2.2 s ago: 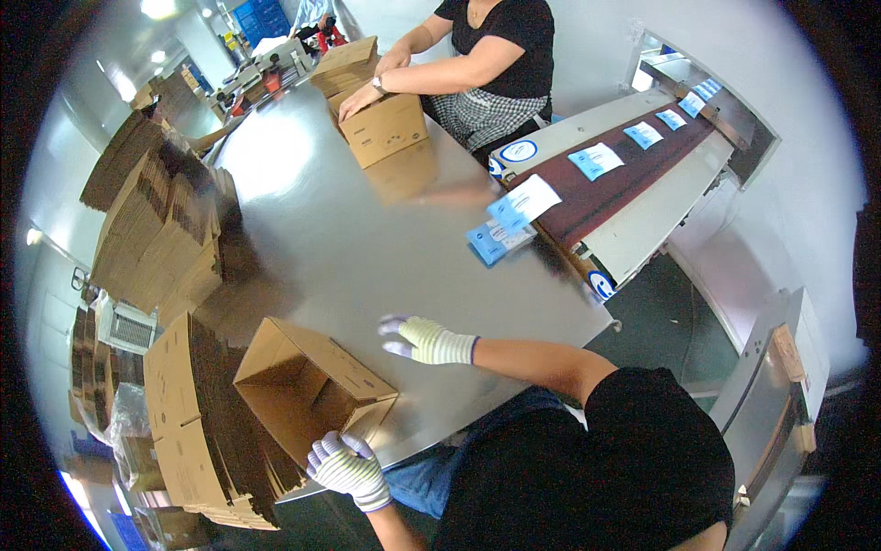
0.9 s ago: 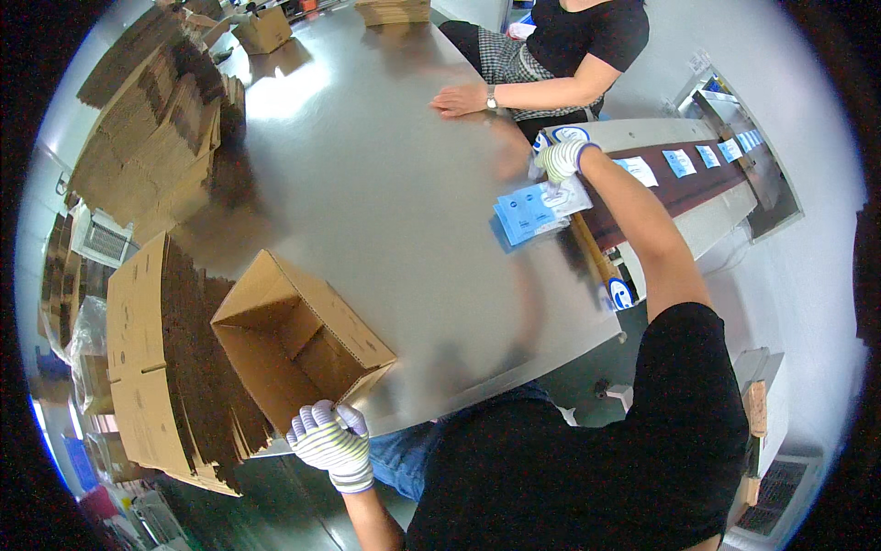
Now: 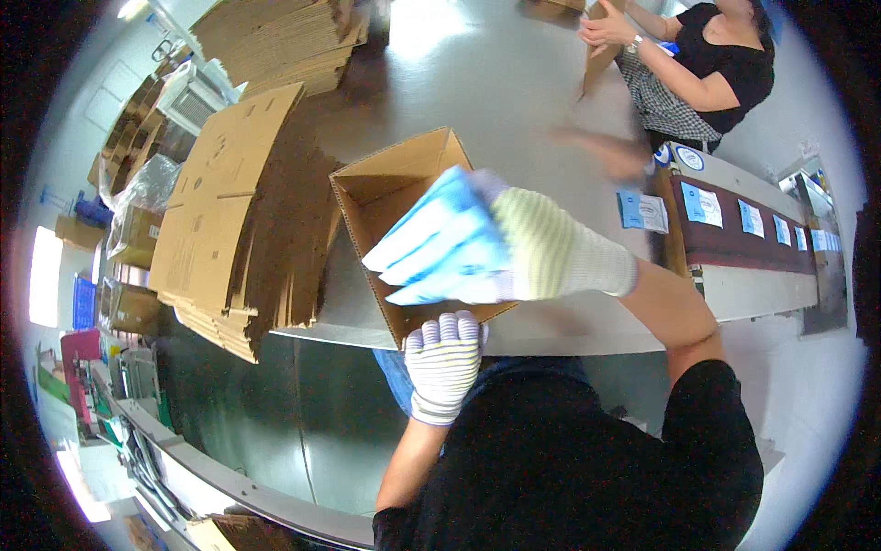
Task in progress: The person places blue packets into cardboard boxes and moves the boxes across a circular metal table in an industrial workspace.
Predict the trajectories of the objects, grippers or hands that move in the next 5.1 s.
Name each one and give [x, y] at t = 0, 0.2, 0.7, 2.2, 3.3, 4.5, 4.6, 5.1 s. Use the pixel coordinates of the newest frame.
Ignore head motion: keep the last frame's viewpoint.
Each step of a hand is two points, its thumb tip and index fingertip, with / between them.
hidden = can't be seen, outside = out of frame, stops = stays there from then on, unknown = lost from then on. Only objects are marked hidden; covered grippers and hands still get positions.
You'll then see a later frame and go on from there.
brown cardboard box: [413, 227] [430, 240] [337, 294] [292, 374] [316, 259] [288, 356] [284, 364] [292, 348]
bunch of blue and white packets: [440, 248] [425, 275] [373, 340] [337, 385] stops
bunch of blue and white packets: [641, 212] [641, 212] [641, 212] [641, 212] [497, 282] [306, 358] stops
blue and white packet: hidden hidden hidden hidden [514, 234] [448, 276] stops
left hand: [477, 326]/[463, 321] [490, 335]/[483, 323] [409, 374]/[393, 363] [325, 444]/[323, 448] [347, 352]/[340, 352] [350, 434]/[343, 436] [341, 441]/[339, 442] [342, 431]/[337, 432]
right hand: [473, 280]/[441, 229] [442, 274]/[414, 240] [417, 375]/[397, 348] [523, 183]/[523, 174] [510, 294]/[506, 252] [435, 271]/[419, 242] [464, 231]/[455, 206] [523, 189]/[507, 173]

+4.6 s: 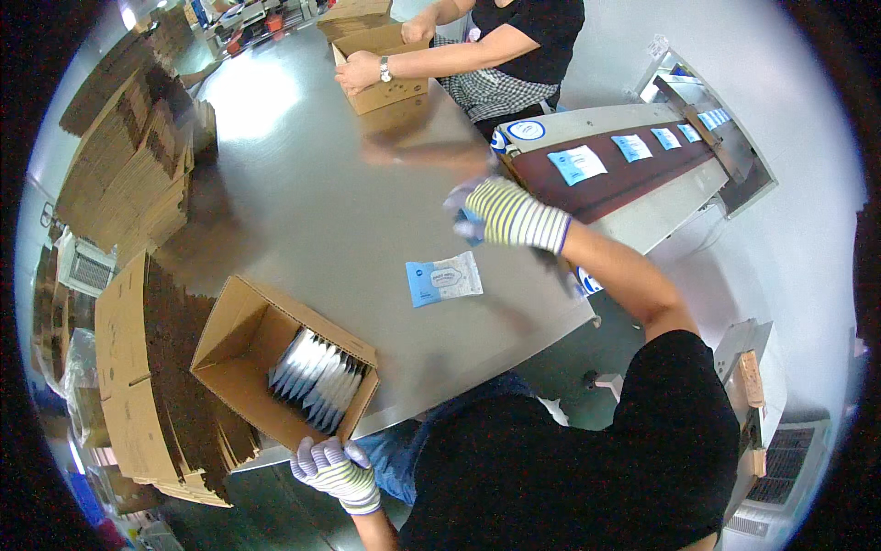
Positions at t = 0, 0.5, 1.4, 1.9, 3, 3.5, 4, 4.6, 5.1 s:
brown cardboard box: [284, 366] [289, 351] [398, 256] [444, 259] outside stops
brown cardboard box: [127, 379] [127, 379] [127, 379] [127, 379] [127, 379] [249, 140] [768, 128] [730, 294] [731, 209]
bunch of blue and white packets: [475, 220] [518, 204] [533, 282] [418, 224] hidden hidden hidden hidden hidden
left hand: [341, 441]/[339, 443] [342, 431]/[337, 432] [430, 359]/[414, 358] [470, 365]/[453, 364] [314, 315]/[289, 298] [268, 276]/[252, 247] [405, 403]/[365, 358] [378, 357]/[391, 313] [342, 302]/[339, 288]
right hand: [464, 231]/[455, 207] [523, 189]/[506, 172] [539, 309]/[541, 268] [423, 233]/[414, 215] [402, 409]/[378, 391] [447, 412]/[430, 389] [514, 249]/[527, 214] [617, 200]/[628, 190] [551, 248]/[582, 179]

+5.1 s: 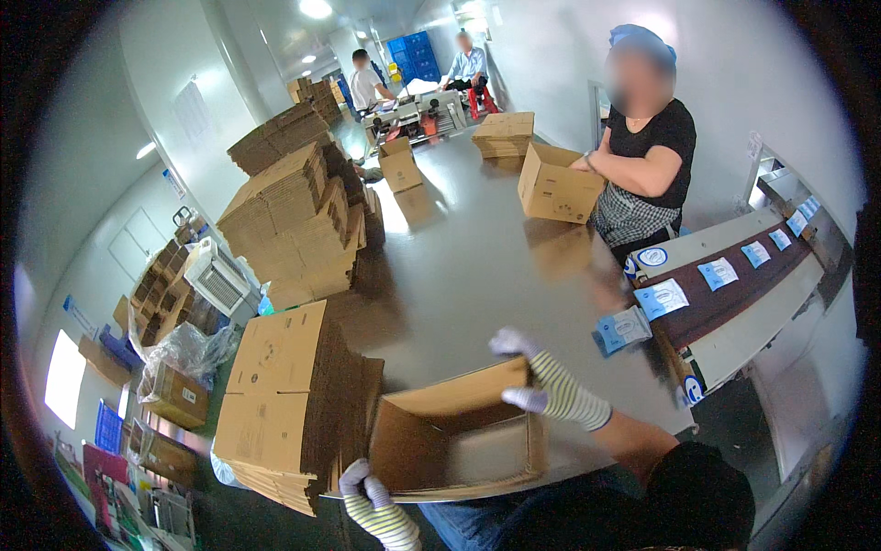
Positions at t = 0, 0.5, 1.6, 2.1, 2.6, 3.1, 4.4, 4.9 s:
brown cardboard box: [457, 434] [466, 425] [448, 426] [443, 452] [450, 434] stops
left hand: [369, 477]/[364, 469] [478, 486]/[437, 474] [440, 483]/[431, 468] [410, 507]/[400, 480] [426, 489]/[426, 484] stops
right hand: [509, 392]/[514, 328] [478, 397]/[486, 342] [455, 439]/[467, 387] [469, 490]/[482, 459] [457, 424]/[458, 419] stops

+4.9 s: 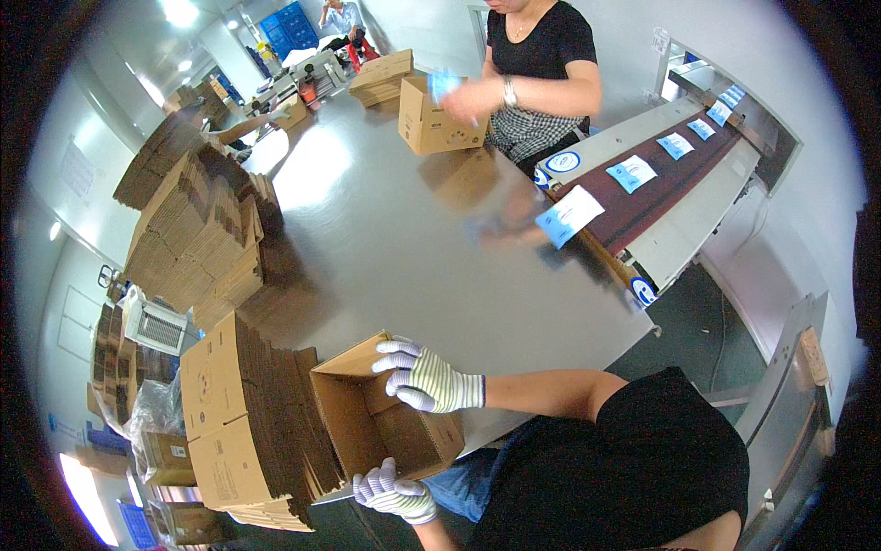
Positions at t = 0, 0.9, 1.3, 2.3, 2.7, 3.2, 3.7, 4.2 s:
brown cardboard box: [385, 413] [384, 414] [376, 401] [373, 395] [372, 392] [369, 391] [389, 385] [388, 390]
bunch of blue and white packets: hidden [548, 243] [548, 243] [548, 243] [541, 253] [502, 379] [405, 373] [412, 433]
left hand: [395, 478]/[391, 465] [397, 477]/[390, 462] [404, 472]/[390, 469] [417, 444]/[403, 456] [420, 444]/[404, 451] [428, 436]/[410, 450] [464, 435]/[451, 441] [470, 450]/[465, 449]

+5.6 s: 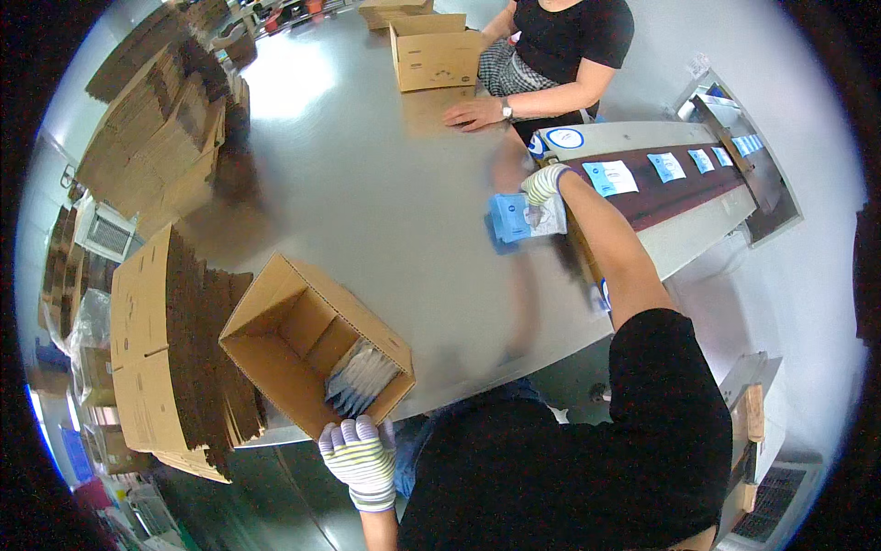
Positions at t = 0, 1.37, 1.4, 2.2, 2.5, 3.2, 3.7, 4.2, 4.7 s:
brown cardboard box: [317, 344] [331, 336] [329, 337] [316, 346] [314, 346] [328, 329] [359, 315] [359, 323] [256, 42]
bunch of blue and white packets: [524, 216] [335, 351] [335, 351] [335, 351] [335, 351] [335, 351] [335, 351] [335, 351] hidden
bunch of blue and white packets: hidden [525, 214] [525, 214] [525, 214] [525, 214] [479, 318] [372, 269] [314, 326] hidden
left hand: [382, 419]/[364, 420] [389, 421]/[374, 421] [388, 420]/[373, 421] [376, 416]/[363, 419] [375, 413]/[364, 415] [383, 411]/[366, 411] [404, 419]/[392, 417] [380, 425]/[367, 421] [238, 409]/[201, 393]
right hand: [536, 213]/[528, 201] [387, 334]/[367, 290] [405, 310]/[388, 268] [615, 161]/[614, 156] [600, 184]/[587, 171] [494, 327]/[485, 295] [375, 309]/[344, 279] [406, 441]/[392, 405] [271, 242]/[251, 202]

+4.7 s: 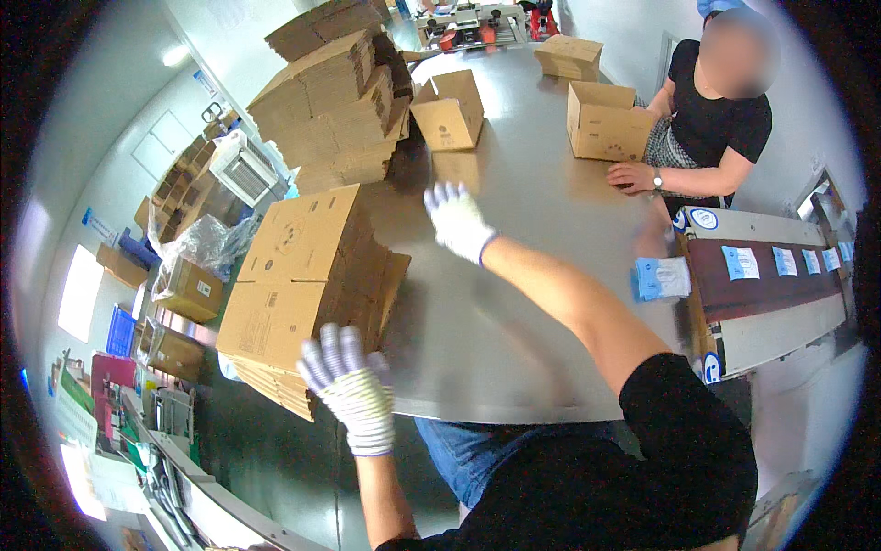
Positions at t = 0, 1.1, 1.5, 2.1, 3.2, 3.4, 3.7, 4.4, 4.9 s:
brown cardboard box: [286, 280] [292, 290] [414, 340] [517, 345] [481, 321] [492, 330] [471, 326] [504, 323] [537, 289]
left hand: [372, 360]/[348, 332] [324, 377]/[314, 361] [372, 499]/[336, 462] [413, 383]/[403, 379] [476, 364]/[471, 360] [473, 334]/[471, 316] [453, 333]/[455, 316] [506, 346]/[497, 341] [508, 355]/[505, 353]
right hand: [442, 238]/[434, 198] [498, 366]/[488, 344] [551, 253]/[559, 213] [585, 245]/[592, 232] [505, 313]/[515, 280] [514, 295]/[526, 280] [502, 287]/[505, 267] [536, 264]/[527, 256] [646, 221]/[621, 207]

